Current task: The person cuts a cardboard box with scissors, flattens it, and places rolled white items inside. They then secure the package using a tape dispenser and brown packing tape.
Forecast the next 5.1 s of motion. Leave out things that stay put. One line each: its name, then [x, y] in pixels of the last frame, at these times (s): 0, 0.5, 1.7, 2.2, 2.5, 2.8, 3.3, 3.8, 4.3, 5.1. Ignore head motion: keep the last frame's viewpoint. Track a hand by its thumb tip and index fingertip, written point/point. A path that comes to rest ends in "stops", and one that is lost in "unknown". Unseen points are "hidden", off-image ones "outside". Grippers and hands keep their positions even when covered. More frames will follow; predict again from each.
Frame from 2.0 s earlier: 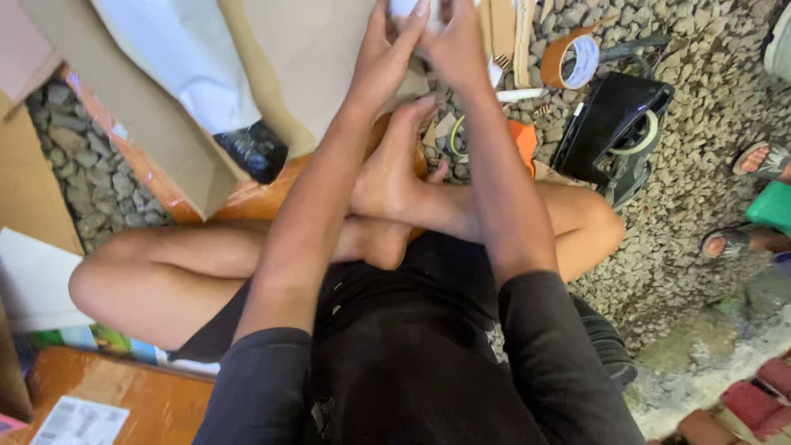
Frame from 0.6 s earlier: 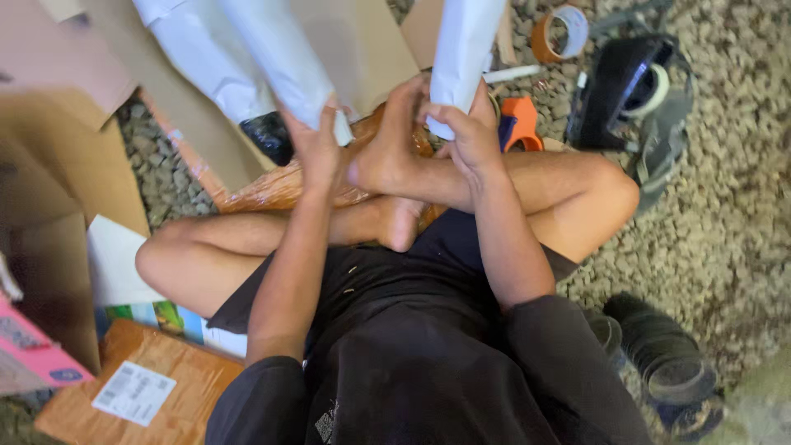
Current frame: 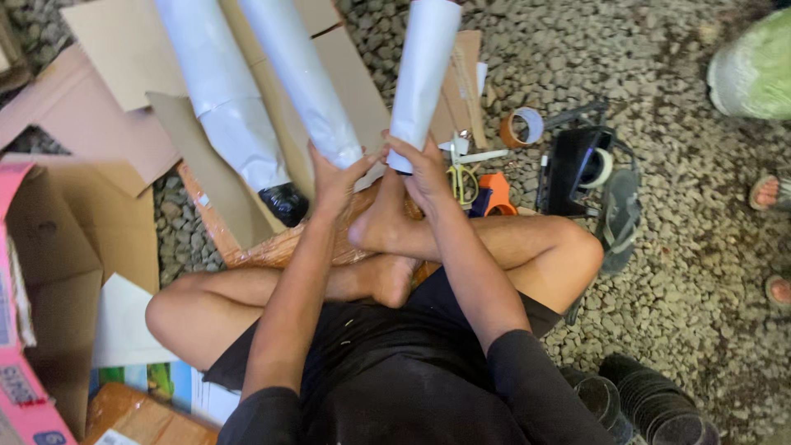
short white wrapped roll: [421, 80] [435, 134] [399, 101] [426, 88] [372, 104] [335, 101] [328, 126] [324, 135] [331, 155] [318, 134]
long slim white wrapped roll: [294, 64] [308, 104] [249, 50] [320, 98] [299, 118] [299, 117] [294, 147] stops
large white roll with black end: [220, 89] [220, 89] [220, 89] [220, 89] [220, 89] [220, 89] [220, 89] [250, 134] [264, 150] [250, 130]
left hand: [373, 159]/[329, 130] [383, 209]/[328, 162] [332, 143]/[301, 121] [362, 177]/[333, 152] [350, 175]/[324, 176] [343, 171]/[319, 178] [344, 223]/[333, 208] [301, 204]/[255, 200] [295, 210]/[251, 206] [312, 210]/[255, 205]
right hand: [393, 143]/[397, 127] [409, 187]/[405, 170] [379, 173]/[374, 125] [402, 156]/[413, 131] [369, 169]/[396, 143] [338, 155]/[368, 131] [335, 162]/[360, 136] [327, 167]/[348, 144] [335, 183]/[350, 153] [369, 158]/[382, 129]

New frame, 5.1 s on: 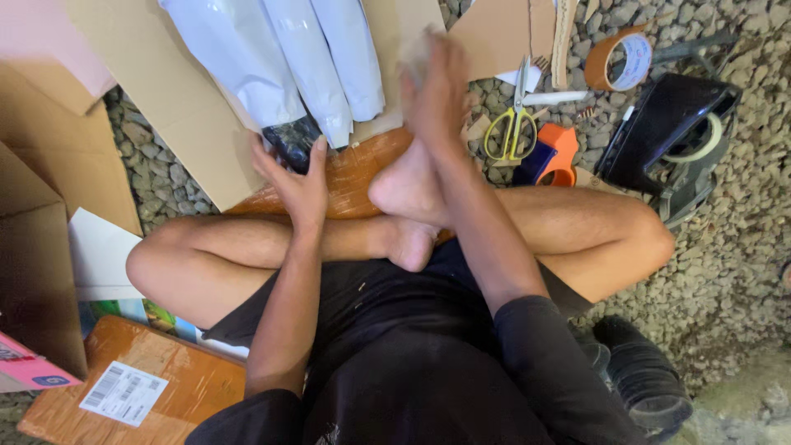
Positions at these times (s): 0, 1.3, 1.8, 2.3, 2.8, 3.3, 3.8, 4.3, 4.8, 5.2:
large white roll with black end: [237, 52] [245, 73] stops
flattened cardboard sheet: [278, 56] [257, 71] [275, 65] [286, 64] [288, 61] [292, 61] [313, 85] [300, 79] outside outside
left hand: [322, 141]/[247, 128] [274, 131]/[181, 125] [283, 120]/[223, 91] [297, 112]/[246, 83] [300, 110]/[248, 81] [294, 112]/[250, 79] [218, 142]/[164, 128] [255, 118]/[211, 97] [324, 140]/[249, 101] [330, 140]/[251, 96]
right hand: [401, 70]/[425, 31] [382, 60]/[391, 51] [378, 59]/[383, 13] [367, 64]/[371, 17] [366, 65]/[368, 17] [365, 68]/[367, 16] [430, 30]/[456, 13] [368, 73]/[393, 32] [333, 124]/[324, 89] [336, 123]/[325, 89]

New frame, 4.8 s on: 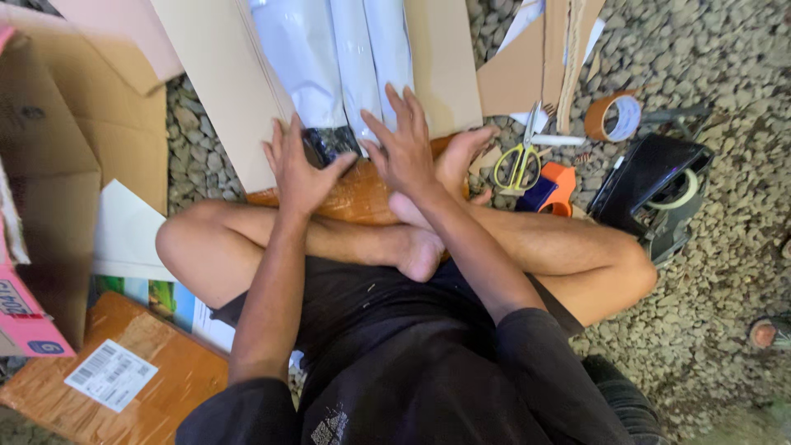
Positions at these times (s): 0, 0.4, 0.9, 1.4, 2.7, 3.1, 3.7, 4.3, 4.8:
left hand: [353, 158]/[292, 115] [357, 159]/[293, 111] [359, 160]/[294, 111] [359, 162]/[292, 113] [357, 163]/[291, 103] [330, 141]/[275, 103] [321, 169]/[290, 142] [402, 247]/[392, 240] [381, 213]/[377, 199]
right hand: [365, 144]/[364, 113] [366, 144]/[364, 113] [368, 160]/[356, 122] [372, 164]/[358, 129] [389, 84]/[432, 28] outside [423, 111]/[463, 84] [379, 289]/[404, 256] [380, 262]/[381, 240]

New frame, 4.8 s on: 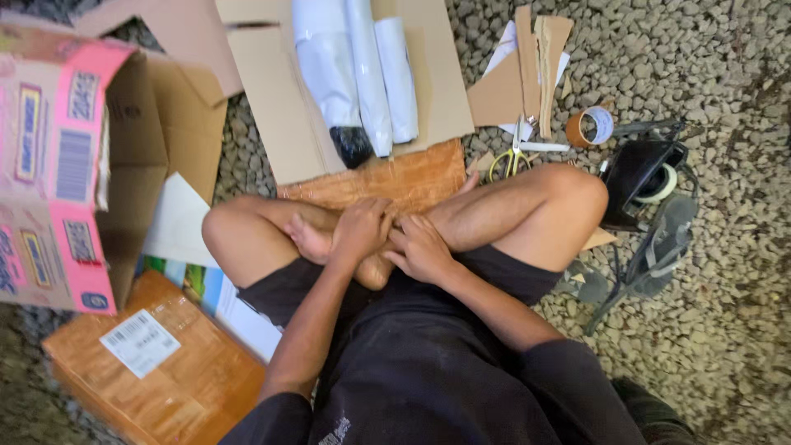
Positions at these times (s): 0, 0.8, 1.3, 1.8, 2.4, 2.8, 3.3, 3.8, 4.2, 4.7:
orange and blue tape dispenser: [545, 189] [545, 189] [525, 215] [589, 215] [484, 260] [455, 222] [422, 196] [510, 125] [518, 125] [536, 130]
left hand: [391, 214]/[388, 203] [379, 272]/[372, 245] [372, 278]/[363, 253] [378, 267]/[372, 242] [456, 277]/[449, 241] [395, 252]/[395, 208] [379, 205]/[379, 203] [246, 142]/[244, 149] [257, 160]/[247, 161] [227, 171]/[219, 174]
right hand: [389, 257]/[391, 236] [566, 232]/[578, 229] [492, 225]/[535, 209] [573, 245]/[580, 243] [504, 308]/[473, 243] [457, 259]/[467, 201] [436, 225]/[433, 172] [528, 150]/[528, 103] [532, 148]/[535, 105] [546, 155]/[555, 120]

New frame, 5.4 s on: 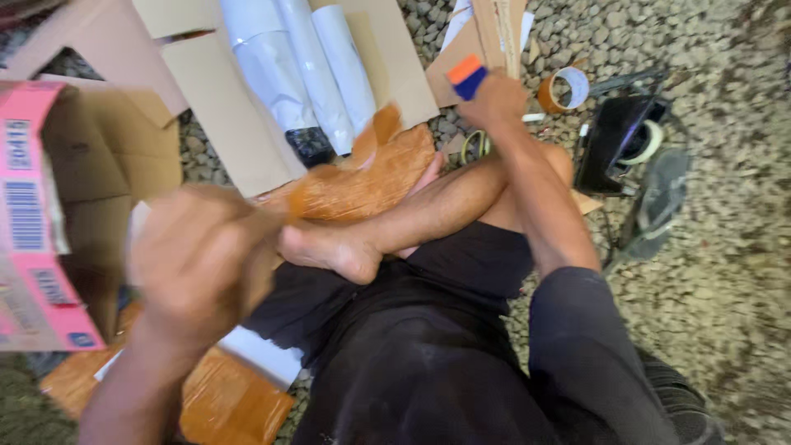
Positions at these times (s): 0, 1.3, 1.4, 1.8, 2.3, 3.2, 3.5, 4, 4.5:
orange and blue tape dispenser: [470, 78] [466, 111] stops
strip of brown packing tape: [346, 161] [301, 136] [321, 139] [316, 126] [307, 138] [307, 142] [307, 142] [312, 139] [317, 138]
right hand: [465, 101]/[489, 85] [428, 158]/[430, 149] [454, 146]/[458, 138] [323, 96]/[329, 76] [283, 122]/[288, 107] [263, 125]/[270, 115] [266, 126]/[273, 115] [287, 126]/[292, 113] [312, 124]/[318, 109]

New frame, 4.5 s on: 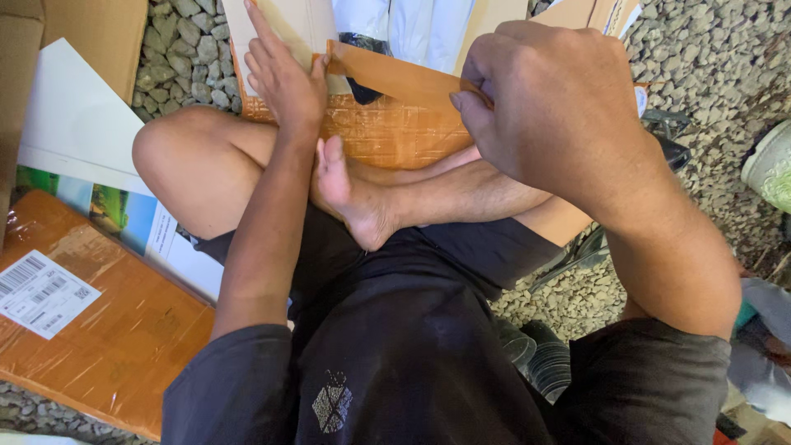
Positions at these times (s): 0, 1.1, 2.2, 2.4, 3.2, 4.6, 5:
strip of brown packing tape: [393, 77] [425, 69] [379, 78] [335, 75] [332, 82] [337, 79] [339, 78]
left hand: [319, 59]/[244, 7] [312, 83]/[265, 28] [323, 65]/[301, 13] [434, 106]/[466, 53] [436, 102]/[481, 42] [432, 103]/[482, 33] [430, 101]/[484, 33]
right hand: [463, 101]/[481, 86] [503, 69]/[526, 69] [450, 69]/[466, 68] [450, 69]/[463, 67] [445, 74]/[458, 76] [425, 127]/[449, 68] [430, 133]/[454, 74]

